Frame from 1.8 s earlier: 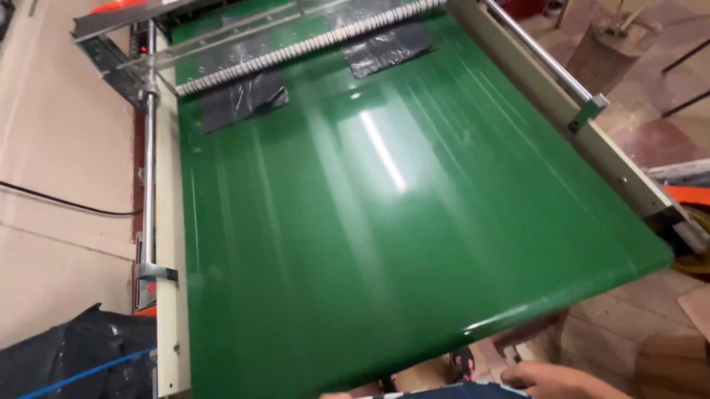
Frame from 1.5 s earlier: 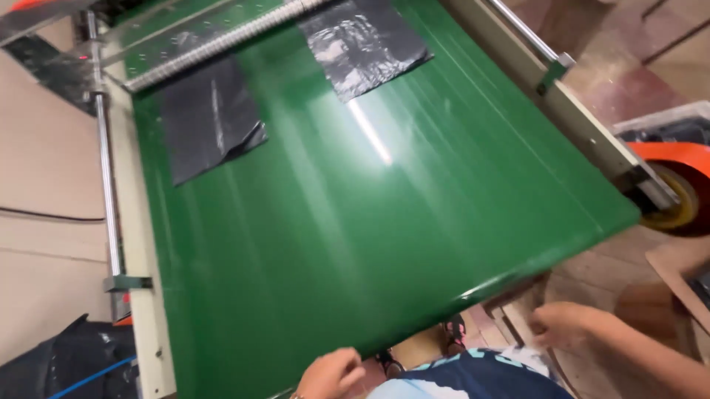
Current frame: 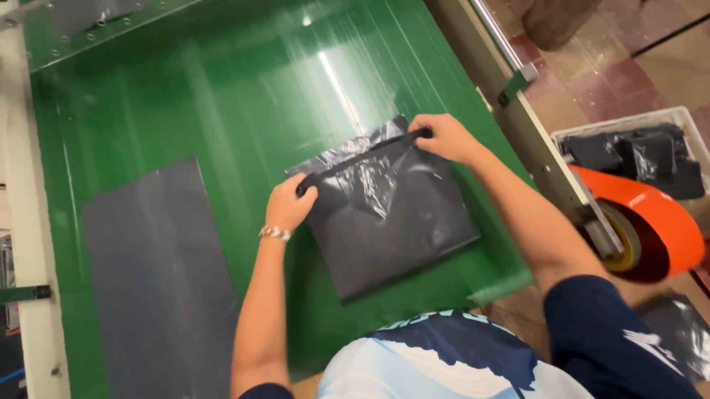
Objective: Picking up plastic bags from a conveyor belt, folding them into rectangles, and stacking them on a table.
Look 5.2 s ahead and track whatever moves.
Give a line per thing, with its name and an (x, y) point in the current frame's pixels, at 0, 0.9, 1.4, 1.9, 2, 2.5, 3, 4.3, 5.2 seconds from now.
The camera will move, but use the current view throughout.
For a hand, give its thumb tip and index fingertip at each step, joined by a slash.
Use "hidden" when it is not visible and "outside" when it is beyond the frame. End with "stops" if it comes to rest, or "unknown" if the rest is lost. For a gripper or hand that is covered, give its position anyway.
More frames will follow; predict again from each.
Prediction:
black plastic bag: (385, 211) (379, 206) (385, 215) (387, 214) (388, 215) (412, 214) (429, 205) (424, 200) (424, 200)
black plastic bag: (161, 283) (161, 283) (161, 283) (161, 283) (161, 283) (161, 283) (161, 283) (158, 265) (192, 231)
left hand: (317, 191)/(309, 180) (291, 200)/(334, 193) (326, 245)/(308, 231) (388, 240)/(346, 208) (377, 259)/(334, 222) (401, 255)/(396, 256) (403, 199)/(388, 199) (14, 311)/(89, 315) (99, 220)/(85, 223)
right hand: (417, 146)/(411, 135) (412, 148)/(408, 143) (455, 211)/(452, 200) (388, 207)/(398, 165) (403, 195)/(420, 154) (403, 274)/(390, 261) (453, 208)/(441, 213) (178, 278)/(171, 267) (194, 175)/(200, 159)

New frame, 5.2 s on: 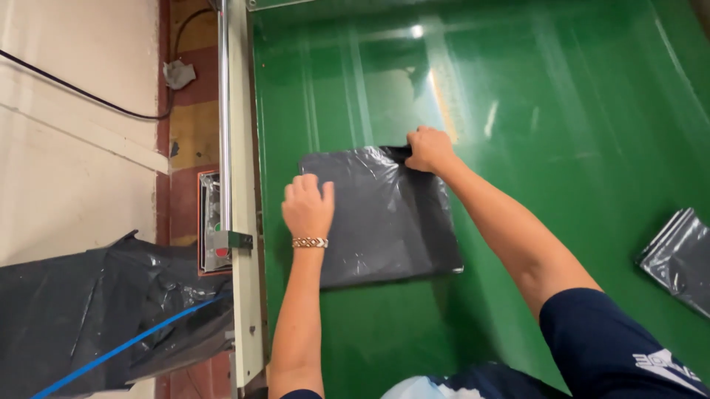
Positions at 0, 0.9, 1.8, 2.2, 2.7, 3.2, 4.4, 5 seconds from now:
black plastic bag: (379, 216) (379, 246) (417, 259) (422, 260) (682, 275) outside outside outside
left hand: (332, 188)/(319, 187) (343, 286)/(335, 277) (381, 237)/(382, 250) (393, 249)/(383, 243) (637, 250)/(624, 239) (668, 236)/(653, 219) outside outside
right hand: (407, 160)/(413, 144) (429, 256)/(427, 247) (438, 280)/(429, 272) (430, 268)/(427, 262) outside outside outside outside

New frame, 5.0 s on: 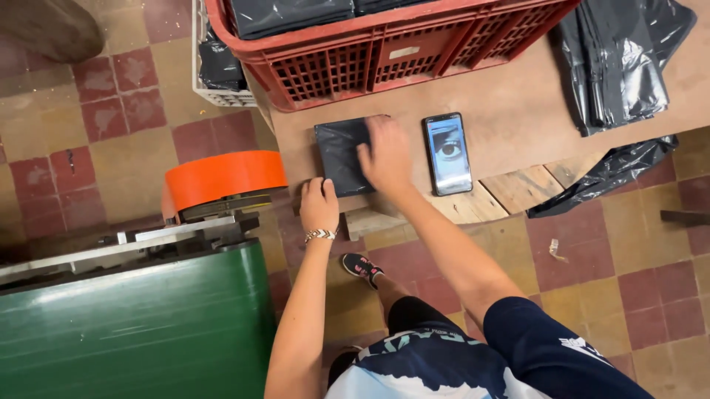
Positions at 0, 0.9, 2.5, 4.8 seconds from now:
left hand: (327, 181)/(323, 180) (330, 184)/(322, 173) outside outside
right hand: (358, 145)/(362, 120) (315, 168)/(311, 137) outside unknown

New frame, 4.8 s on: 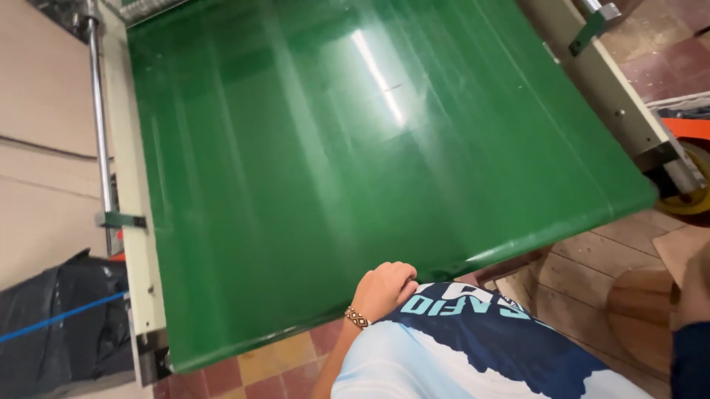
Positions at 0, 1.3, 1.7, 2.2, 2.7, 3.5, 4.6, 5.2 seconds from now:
black plastic bag: outside outside (463, 146) (447, 176) (438, 170) (445, 174) (477, 173) (467, 173)
left hand: (414, 282)/(411, 277) (459, 285)/(461, 241) (462, 267)/(463, 263) (397, 180)/(390, 180) (387, 145)/(369, 134) (390, 201)/(366, 189) (450, 153)/(451, 180) (391, 212)/(374, 202)

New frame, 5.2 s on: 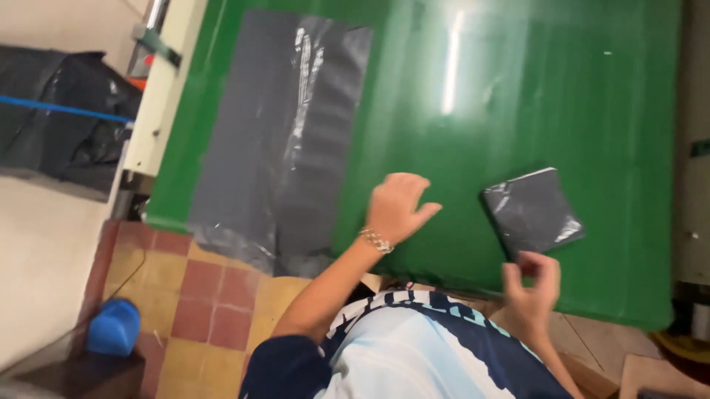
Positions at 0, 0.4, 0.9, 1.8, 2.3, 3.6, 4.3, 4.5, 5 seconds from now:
black plastic bag: (286, 144) (284, 139) (281, 119) (311, 98) (293, 104) (305, 142) (315, 144) (347, 160) (538, 214)
left hand: (435, 205)/(424, 185) (263, 210)/(251, 182) (248, 148)/(263, 165) (284, 68)/(279, 65) (209, 43)/(266, 70) (266, 184)/(262, 179) (298, 126)/(287, 119) (324, 146)/(322, 140) (531, 184)/(521, 172)
right hand: (505, 268)/(517, 256) (317, 261)/(290, 255) (313, 199)/(310, 191) (356, 59)/(371, 45) (340, 105)/(339, 96) (268, 190)/(261, 168) (324, 158)/(324, 158) (363, 175)/(382, 164) (558, 228)/(596, 228)

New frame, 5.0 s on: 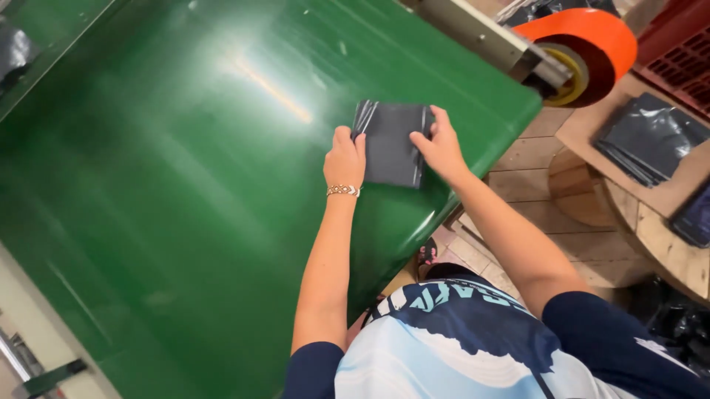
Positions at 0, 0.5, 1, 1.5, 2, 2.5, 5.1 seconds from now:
black plastic bag: (392, 143) (399, 146) (628, 134) (681, 132) (670, 123) (637, 140) hidden
left hand: (362, 135)/(350, 135) (376, 137)/(367, 131) (532, 137)/(528, 113) (481, 171)/(480, 166) (480, 180)/(475, 172) (425, 211)/(422, 210) unknown
right hand: (410, 136)/(426, 108) (415, 134)/(421, 89) (666, 135)/(669, 130) outside/(706, 134) (660, 109)/(695, 79) (635, 109)/(646, 98) (380, 208)/(376, 198)

